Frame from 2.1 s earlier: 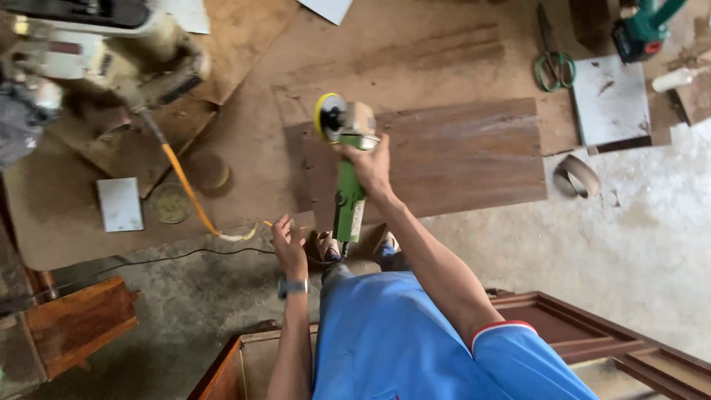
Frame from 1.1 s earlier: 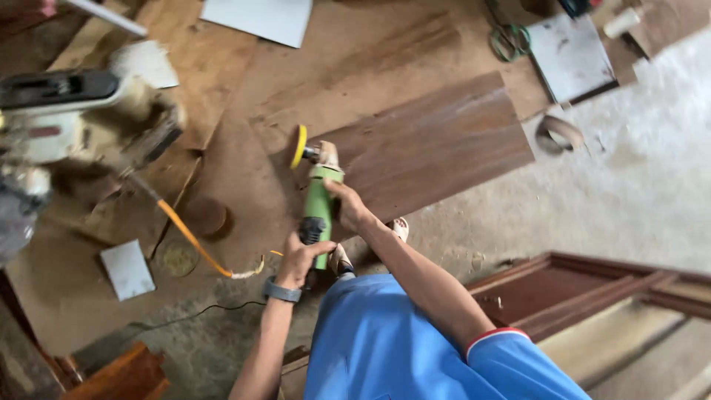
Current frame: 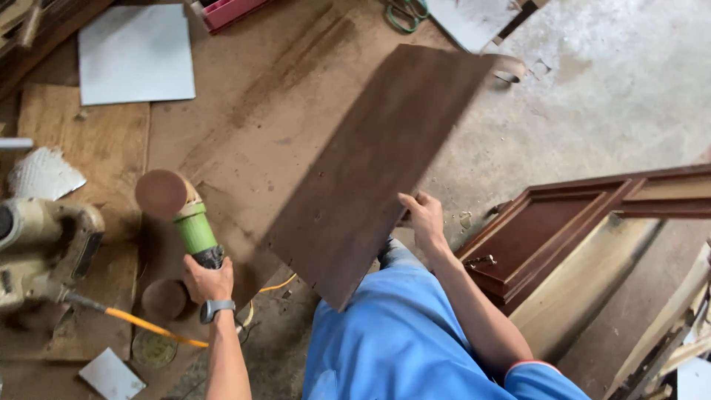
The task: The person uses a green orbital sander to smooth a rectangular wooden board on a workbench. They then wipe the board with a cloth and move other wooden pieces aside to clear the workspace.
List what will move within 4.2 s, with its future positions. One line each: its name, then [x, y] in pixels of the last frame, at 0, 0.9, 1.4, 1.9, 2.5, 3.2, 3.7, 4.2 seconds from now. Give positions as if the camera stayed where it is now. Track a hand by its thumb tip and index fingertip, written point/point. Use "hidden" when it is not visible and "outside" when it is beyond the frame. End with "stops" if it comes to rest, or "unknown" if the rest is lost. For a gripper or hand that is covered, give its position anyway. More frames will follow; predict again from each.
green angle sander: [192, 226] [194, 227] [194, 227] [194, 227] [194, 227] [215, 254] [330, 236] [229, 243]
large dark brown wooden board: [372, 167] [318, 130] [317, 152] [340, 146] [319, 125] stops
left hand: [228, 259]/[188, 254] [238, 240]/[231, 239] [240, 251]/[237, 266] [243, 223]/[237, 239] [181, 284]/[154, 306] [251, 263]/[231, 255] [349, 290]/[309, 253] [269, 278]/[237, 275]
right hand: [397, 193]/[397, 200] [358, 188]/[357, 195] [370, 145]/[365, 149] [388, 153]/[387, 162] [350, 209]/[361, 223] [286, 233]/[295, 225] [341, 214]/[324, 209] [298, 233]/[296, 226]

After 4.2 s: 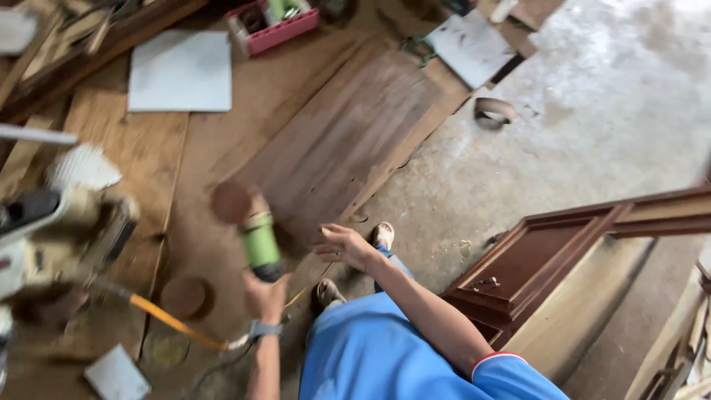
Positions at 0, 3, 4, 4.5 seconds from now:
green angle sander: [258, 236] hidden [222, 255] [222, 255]
left hand: [290, 276]/[259, 272] [389, 72]/[362, 88] [373, 114]/[351, 113] [294, 181]/[267, 178]
right hand: [323, 229]/[318, 226] outside unknown

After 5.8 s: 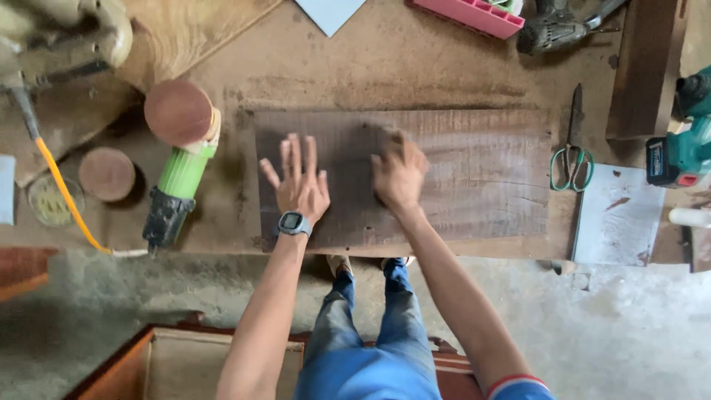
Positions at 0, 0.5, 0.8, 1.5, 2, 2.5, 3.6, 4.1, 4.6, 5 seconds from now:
large dark brown wooden board: [402, 178] [405, 180] [407, 182] [371, 165] stops
reddish-brown notched wooden plank: [702, 247] [702, 247] [702, 247] [702, 247] [702, 247] [702, 247] outside outside outside outside
small white glue bottle: [689, 218] [689, 218] [689, 218] [689, 218] [689, 218] [689, 218] [689, 218] [673, 199] [710, 174] outside
left hand: [323, 170]/[309, 136] [364, 98]/[345, 79] [340, 102]/[341, 94] [404, 151]/[395, 116] [451, 169]/[428, 143] [518, 193]/[459, 177] [548, 211]/[550, 187] [665, 208]/[670, 185] [685, 188]/[681, 167] [685, 255]/[669, 231]
right hand: [376, 156]/[387, 141] [446, 161]/[475, 144] [444, 162]/[473, 144] [474, 184]/[479, 168] [698, 268]/outside outside outside [698, 259]/[680, 266] outside outside

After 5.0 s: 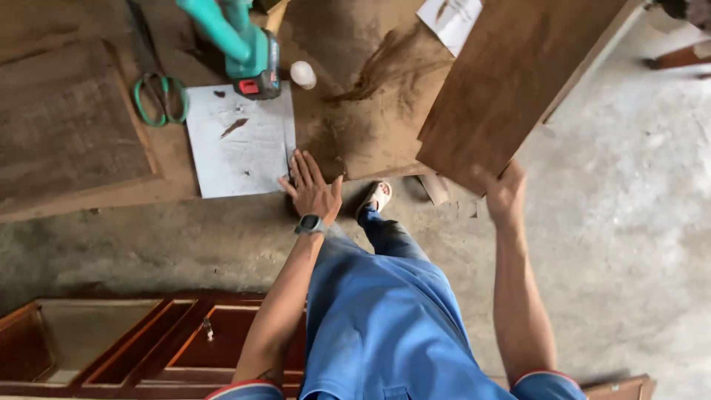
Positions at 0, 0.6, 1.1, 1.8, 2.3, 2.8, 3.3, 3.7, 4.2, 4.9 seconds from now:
reddish-brown notched wooden plank: [517, 78] [514, 7] [466, 84] [393, 134] [467, 61] [444, 9] stops
left hand: [339, 175]/[306, 153] [386, 63]/[384, 28] [373, 137]/[356, 112] [352, 186]/[324, 166] [346, 188]/[326, 162] [319, 198]/[305, 187] [304, 203]/[302, 184] [296, 187]/[298, 175] [298, 194]/[294, 177] [306, 191]/[298, 173]
right hand: [473, 165]/[480, 163] [512, 103]/[523, 86] [494, 193]/[500, 182] [440, 187]/[416, 153] [470, 107]/[488, 71] [390, 53]/[393, 23] [324, 148]/[310, 126] [319, 148]/[311, 129] [317, 147]/[305, 123] [331, 165]/[322, 153]

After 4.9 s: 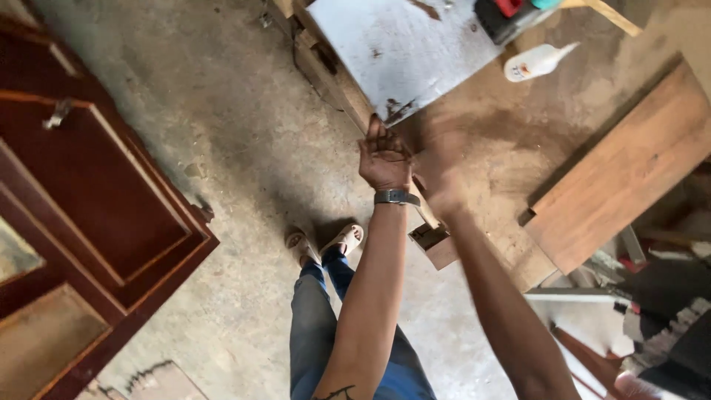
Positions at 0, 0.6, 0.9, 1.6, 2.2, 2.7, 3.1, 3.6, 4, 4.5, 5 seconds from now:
left hand: [358, 139]/[372, 118] [360, 137]/[376, 119] [349, 139]/[363, 120] [315, 138]/[324, 133] outside outside outside outside outside outside outside
right hand: [433, 153]/[438, 135] [439, 122]/[464, 93] [454, 167]/[475, 141] [397, 176]/[394, 137] [393, 10]/[432, 6] outside/[429, 0] outside outside outside [386, 16]/[426, 7] outside

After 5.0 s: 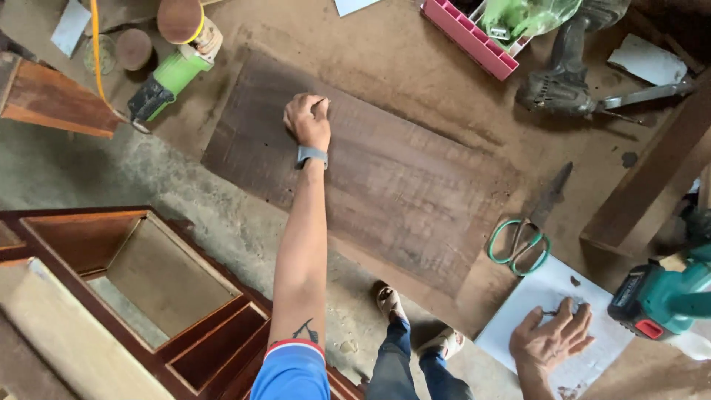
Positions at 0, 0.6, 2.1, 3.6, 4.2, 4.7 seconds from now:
left hand: [323, 100]/[323, 103] [327, 100]/[331, 97] [329, 137]/[331, 115] outside outside outside
right hand: [542, 307]/[568, 300] [538, 308]/[567, 299] [501, 296]/[533, 294] [253, 130]/[272, 120] [247, 124]/[264, 118] [246, 124]/[260, 117]

